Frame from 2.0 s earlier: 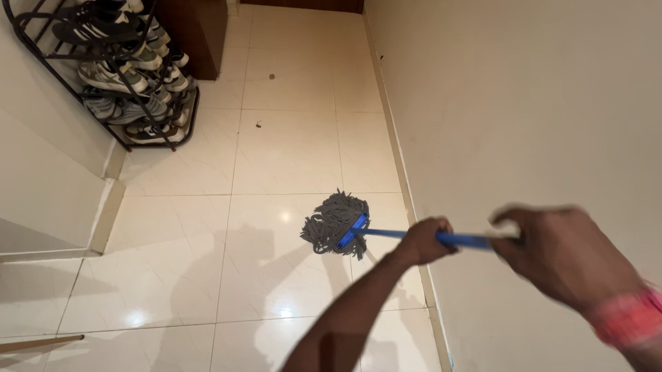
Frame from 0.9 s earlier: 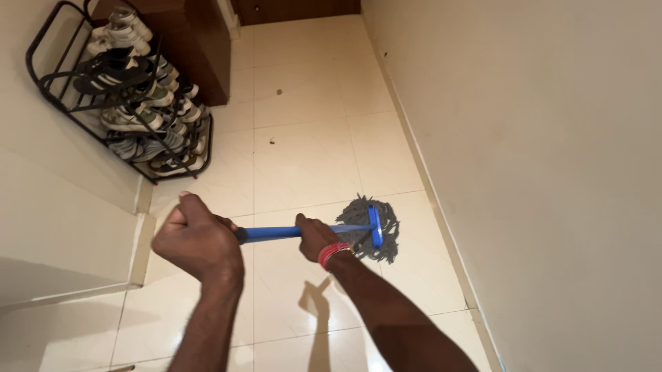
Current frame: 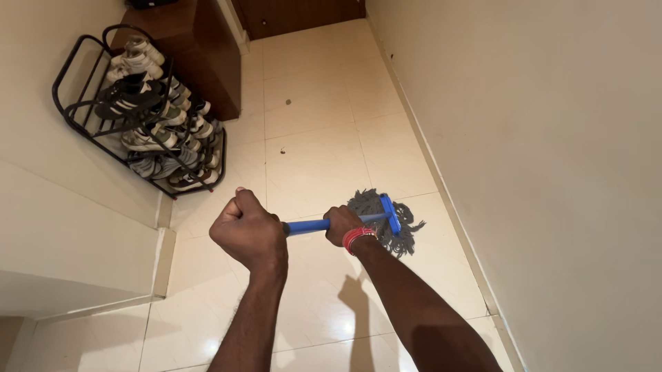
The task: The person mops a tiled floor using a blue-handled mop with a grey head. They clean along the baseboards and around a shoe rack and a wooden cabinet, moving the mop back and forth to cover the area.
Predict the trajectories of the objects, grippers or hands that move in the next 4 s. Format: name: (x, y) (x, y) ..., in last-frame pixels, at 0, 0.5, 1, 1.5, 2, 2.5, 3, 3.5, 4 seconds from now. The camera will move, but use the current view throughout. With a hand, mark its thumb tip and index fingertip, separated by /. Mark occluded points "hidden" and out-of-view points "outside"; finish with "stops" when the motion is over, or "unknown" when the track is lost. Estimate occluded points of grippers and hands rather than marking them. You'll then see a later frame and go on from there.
blue-handled mop with grey head: (366, 218) (408, 240) (410, 258) (398, 237) (403, 187) (406, 175) (419, 196) (424, 226) (422, 226)
left hand: (242, 186)/(261, 224) (284, 183)/(287, 219) (296, 165)/(287, 199) (292, 163)/(286, 194) (357, 187)/(338, 213) (356, 151)/(348, 176) (336, 119)/(331, 142) (324, 113)/(320, 133) (325, 137)/(312, 157)
right hand: (333, 228)/(326, 228) (365, 242)/(365, 235) (364, 250)/(367, 243) (355, 238)/(355, 230) (373, 210)/(373, 207) (366, 187)/(374, 194) (371, 196)/(374, 199) (370, 211)/(374, 215) (374, 214)/(380, 212)

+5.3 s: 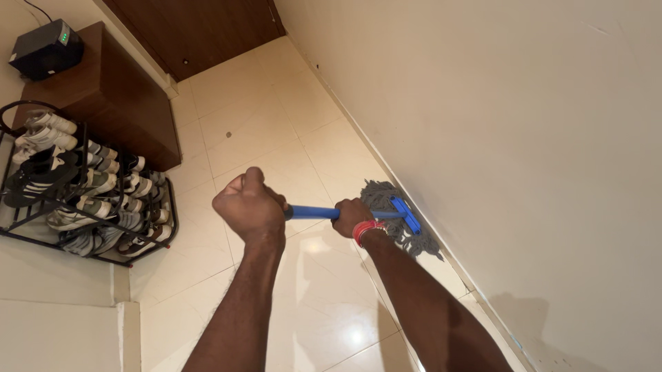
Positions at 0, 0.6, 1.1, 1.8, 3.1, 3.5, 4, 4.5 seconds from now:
blue-handled mop with grey head: (379, 215) (387, 263) (397, 291) (387, 242) (402, 244) (409, 295) (363, 357) outside
left hand: (256, 172)/(260, 194) (232, 216)/(230, 232) (250, 252)/(245, 281) (277, 241)/(276, 273) (283, 224)/(289, 250) (275, 275)/(271, 309) outside outside
right hand: (335, 219)/(336, 219) (337, 259)/(341, 257) (353, 284)/(358, 279) (356, 248)/(356, 244) (357, 251)/(362, 249) (366, 289)/(371, 285) (331, 347)/(332, 344) outside

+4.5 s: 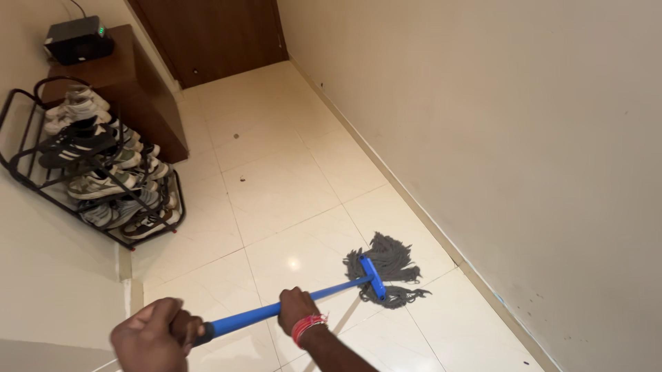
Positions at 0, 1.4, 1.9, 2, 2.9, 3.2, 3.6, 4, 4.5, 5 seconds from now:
blue-handled mop with grey head: (327, 292) (411, 259) (433, 286) (433, 291) (327, 328) (303, 342) (313, 334) (352, 312) (418, 289) (432, 301)
left hand: (174, 298)/(186, 313) (307, 246)/(307, 265) (316, 250)/(316, 265) (316, 257)/(315, 272) (155, 360)/outside outside outside (186, 336)/(196, 354) (309, 300)/(315, 317) (316, 292)/(318, 309)
right hand: (283, 311)/(286, 305) (368, 276)/(371, 273) (379, 292)/(384, 285) (382, 297)/(387, 291) (288, 350)/(290, 344) outside/(256, 368) (263, 362)/(268, 355) (307, 333)/(309, 328) (376, 305)/(379, 301) (387, 317)/(392, 309)

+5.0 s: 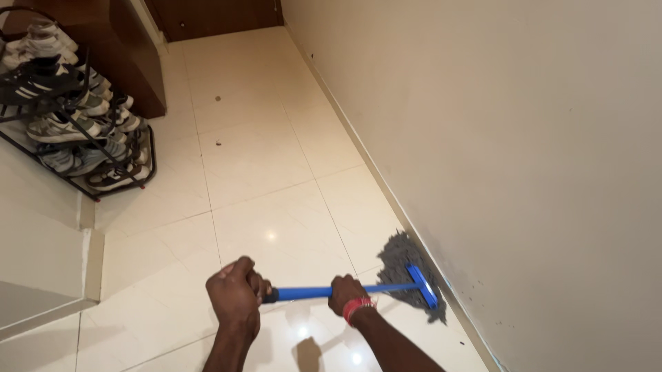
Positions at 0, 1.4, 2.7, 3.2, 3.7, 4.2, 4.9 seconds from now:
blue-handled mop with grey head: (374, 288) (356, 240) (377, 247) (359, 218) (367, 225) (371, 251) (378, 263)
left hand: (252, 262)/(249, 278) (281, 258)/(275, 288) (295, 240)/(302, 264) (312, 246)/(305, 278) (276, 194)/(277, 215) (262, 204)/(258, 219) (280, 248)/(282, 270)
right hand: (333, 299)/(340, 293) (329, 259)/(329, 257) (340, 263)/(340, 260) (334, 243)/(336, 244) (328, 239)/(329, 236) (326, 257)/(329, 252) (340, 275)/(342, 271)

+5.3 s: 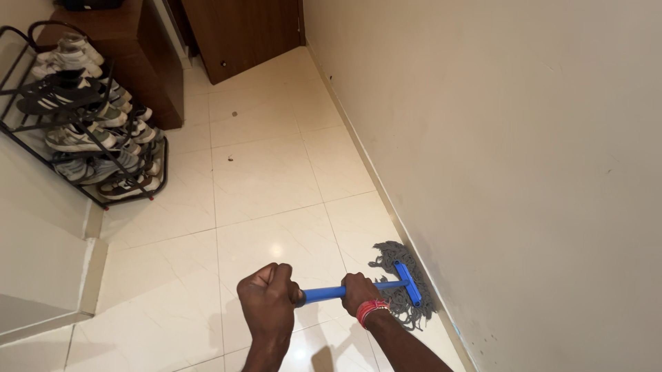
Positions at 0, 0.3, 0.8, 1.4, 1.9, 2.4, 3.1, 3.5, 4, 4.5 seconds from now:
blue-handled mop with grey head: (382, 285) (380, 279) (373, 264) (378, 267) (389, 284) (405, 300) (414, 323) (411, 321) (403, 301) (391, 259)
left hand: (287, 268)/(283, 295) (289, 267)/(283, 295) (295, 269)/(287, 301) (281, 265)/(280, 297) (284, 245)/(283, 272) (292, 238)/(286, 256) (306, 228)/(298, 244) (297, 228)/(294, 240) (293, 226)/(289, 243) (317, 260)/(323, 286)
right hand: (345, 293)/(346, 289) (345, 290)/(346, 286) (346, 280)/(342, 279) (343, 284)/(343, 281) (343, 288)/(346, 282) (351, 293)/(354, 291) (355, 302)/(358, 299) (352, 303)/(358, 300) (351, 292)/(354, 289) (355, 271)/(352, 269)

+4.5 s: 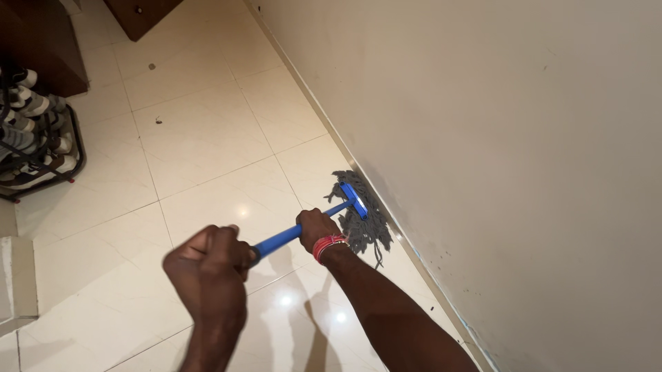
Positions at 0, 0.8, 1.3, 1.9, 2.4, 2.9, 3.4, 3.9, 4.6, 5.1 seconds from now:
blue-handled mop with grey head: (331, 212) (345, 202) (348, 216) (349, 243) (347, 255) (335, 244) (313, 208) (310, 206) (320, 223) (330, 243)
left hand: (232, 232)/(240, 261) (220, 149)/(226, 169) (218, 109)/(217, 121) (231, 138)/(213, 153) (239, 139)/(224, 156) (197, 147)/(196, 154) (153, 168)/(145, 149) (167, 159)/(172, 129) (180, 140)/(182, 132) (199, 156)/(205, 136)
right hand: (303, 229)/(300, 227) (295, 213)/(296, 210) (294, 212)/(298, 211) (305, 229)/(309, 230) (306, 236)/(312, 235) (293, 231)/(294, 230) (272, 202)/(271, 202) (268, 198)/(269, 196) (281, 209)/(282, 207) (289, 223)/(291, 221)

